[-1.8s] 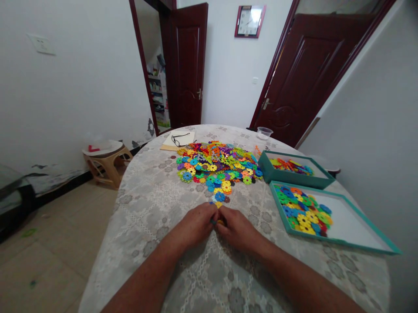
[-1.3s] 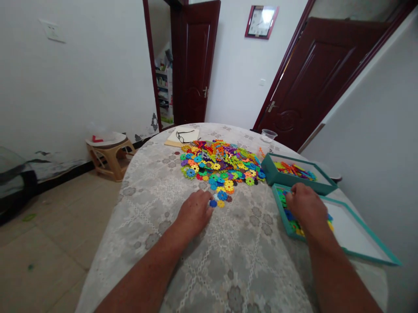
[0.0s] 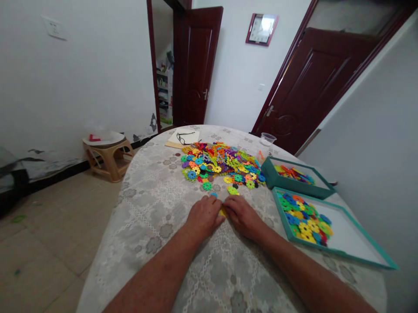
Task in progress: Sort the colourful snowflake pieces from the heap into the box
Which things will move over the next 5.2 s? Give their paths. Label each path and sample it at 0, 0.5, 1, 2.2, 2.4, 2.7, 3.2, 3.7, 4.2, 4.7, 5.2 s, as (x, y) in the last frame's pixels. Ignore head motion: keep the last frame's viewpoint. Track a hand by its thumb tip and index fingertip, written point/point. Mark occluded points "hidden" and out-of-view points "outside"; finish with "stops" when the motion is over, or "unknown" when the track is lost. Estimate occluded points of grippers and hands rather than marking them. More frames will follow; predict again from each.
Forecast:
bunch of yellow and blue snowflake pieces: hidden (249, 206) (247, 208) (240, 221) (238, 220) (236, 220) (236, 221) (254, 203) (299, 200) hidden hidden
bunch of blue, purple and yellow snowflake pieces: hidden hidden hidden hidden hidden hidden hidden (237, 225) (237, 225) (237, 224) (240, 211)
left hand: (221, 218)/(220, 209) (225, 220)/(226, 213) (238, 247)/(238, 227) (234, 232)/(232, 221) (234, 231)/(232, 221) (233, 230)/(231, 221) (232, 231)/(231, 222) (229, 223)/(228, 218) (228, 227)/(225, 217) (230, 227)/(225, 216) (219, 214)/(219, 206)
right hand: (227, 208)/(222, 207) (252, 201)/(247, 197) (248, 211)/(245, 205) (244, 221)/(238, 213) (241, 219)/(237, 213) (239, 220)/(238, 214) (236, 223)/(237, 222) (254, 207)/(255, 208) (298, 196)/(302, 193) (239, 232)/(238, 224) (238, 213)/(234, 201)

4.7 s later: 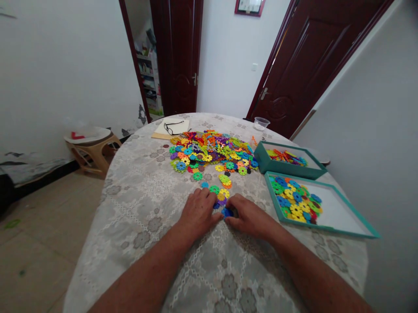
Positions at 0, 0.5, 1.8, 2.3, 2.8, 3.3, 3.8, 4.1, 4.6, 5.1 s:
bunch of blue, purple and yellow snowflake pieces: (227, 212) (231, 198) (228, 197) (229, 195) (223, 198) (226, 196) (227, 199) (226, 198) (248, 187) (288, 184)
left hand: (221, 215)/(216, 205) (209, 204)/(209, 195) (210, 202)/(211, 198) (209, 196)/(209, 197) (215, 200)/(214, 198) (220, 206)/(223, 199) (218, 195)/(218, 204) (216, 194)/(217, 206) (211, 190)/(212, 200) (210, 207)/(213, 199)
right hand: (229, 219)/(228, 211) (229, 201)/(224, 189) (224, 202)/(225, 194) (225, 197)/(225, 195) (221, 200)/(219, 199) (222, 194)/(223, 195) (225, 189)/(225, 194) (224, 190)/(223, 194) (243, 186)/(244, 188) (284, 180)/(285, 178)

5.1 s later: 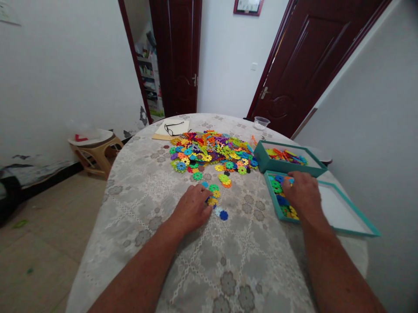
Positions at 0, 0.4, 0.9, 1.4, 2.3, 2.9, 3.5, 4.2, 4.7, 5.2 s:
bunch of small dark blue and yellow pieces: (223, 215) (222, 214) (221, 207) (219, 206) (246, 185) hidden hidden hidden hidden hidden
left hand: (210, 206)/(213, 198) (211, 206)/(211, 202) (207, 193)/(206, 197) (200, 193)/(201, 201) (206, 198)/(207, 195) (205, 202)/(206, 198) (206, 202)/(206, 198) (205, 201)/(206, 198) (206, 202)/(207, 204) (206, 203)/(209, 200)
right hand: (283, 179)/(284, 177) (224, 219)/(225, 213) (221, 211)/(217, 208) (219, 209)/(218, 204) (245, 186)/(246, 188) (255, 183)/(254, 177) (225, 191)/(226, 198) (224, 195)/(228, 205) (216, 206)/(216, 200) (223, 206)/(222, 204)

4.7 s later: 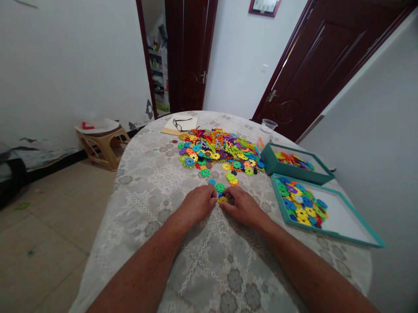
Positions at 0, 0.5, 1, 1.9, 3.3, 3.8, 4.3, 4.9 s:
bunch of small yellow and blue pieces: (223, 199) (225, 200) (225, 200) (224, 200) (225, 193) (296, 179) hidden hidden
left hand: (214, 199)/(215, 201) (214, 200)/(217, 197) (217, 201)/(218, 198) (216, 201)/(219, 199) (228, 196)/(222, 193) stops
right hand: (223, 203)/(223, 197) (230, 204)/(230, 202) (229, 203)/(224, 201) (229, 206)/(223, 202) (229, 195)/(229, 198) (299, 182)/(296, 180) (234, 200)/(233, 197) (232, 202)/(232, 200)

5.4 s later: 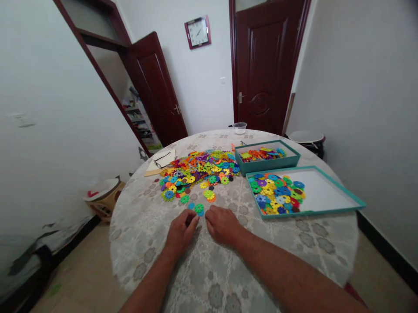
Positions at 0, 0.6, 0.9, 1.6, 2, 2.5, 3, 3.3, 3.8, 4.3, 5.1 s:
handful of orange, yellow and blue snowflake pieces: hidden hidden hidden (168, 191) (168, 191) (172, 192) (188, 209) (197, 220) (194, 223) (191, 227) (189, 226)
left hand: (198, 217)/(198, 218) (197, 217)/(197, 220) (196, 216)/(197, 219) (197, 218)/(197, 221) (171, 194)/(168, 185) (176, 178)/(175, 176) (191, 191)/(189, 189) (201, 200)/(198, 197) (198, 203)/(196, 194) (202, 209)/(204, 204) (202, 206)/(203, 194)
right hand: (208, 221)/(209, 220) (209, 221)/(209, 222) (209, 221)/(209, 222) (209, 221)/(209, 223) (210, 221)/(209, 225) (210, 221)/(209, 224) (210, 221)/(205, 216) (208, 219)/(204, 214) (207, 220)/(208, 214) (218, 204)/(216, 203) (220, 202)/(222, 202)

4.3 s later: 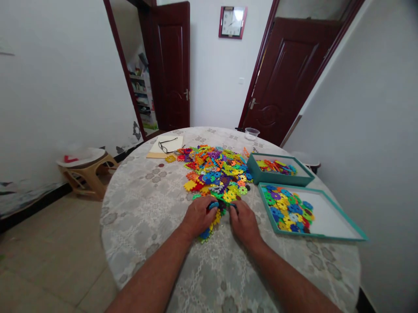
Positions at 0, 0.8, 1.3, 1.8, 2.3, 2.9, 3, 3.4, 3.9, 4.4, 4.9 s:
handful of mixed snowflake pieces: (231, 203) (238, 205) (239, 205) (280, 195) hidden hidden hidden hidden hidden hidden hidden
handful of green and blue snowflake pieces: (213, 205) (215, 202) (214, 198) (210, 195) (218, 211) (226, 213) (227, 210) (284, 200) hidden hidden hidden
handful of orange, yellow and blue snowflake pieces: (209, 228) (213, 228) (213, 228) (213, 228) (213, 228) (213, 228) (213, 228) (213, 228) (216, 224) (223, 220) (225, 229)
left hand: (216, 209)/(218, 204) (215, 206)/(218, 194) (216, 203)/(216, 196) (212, 198)/(208, 205) (220, 206)/(217, 212) (226, 211)/(225, 220) (224, 209)/(224, 213) (200, 197)/(200, 196) (211, 241)/(211, 217) (224, 235)/(219, 213) (226, 235)/(220, 214)
right hand: (233, 207)/(230, 206) (237, 206)/(237, 206) (238, 206)/(237, 203) (277, 196)/(275, 189) (228, 221)/(222, 205) (232, 220)/(226, 215) (236, 214)/(231, 211) (281, 194)/(280, 196) (231, 225)/(224, 213) (235, 217)/(234, 220) (237, 223)/(232, 223)

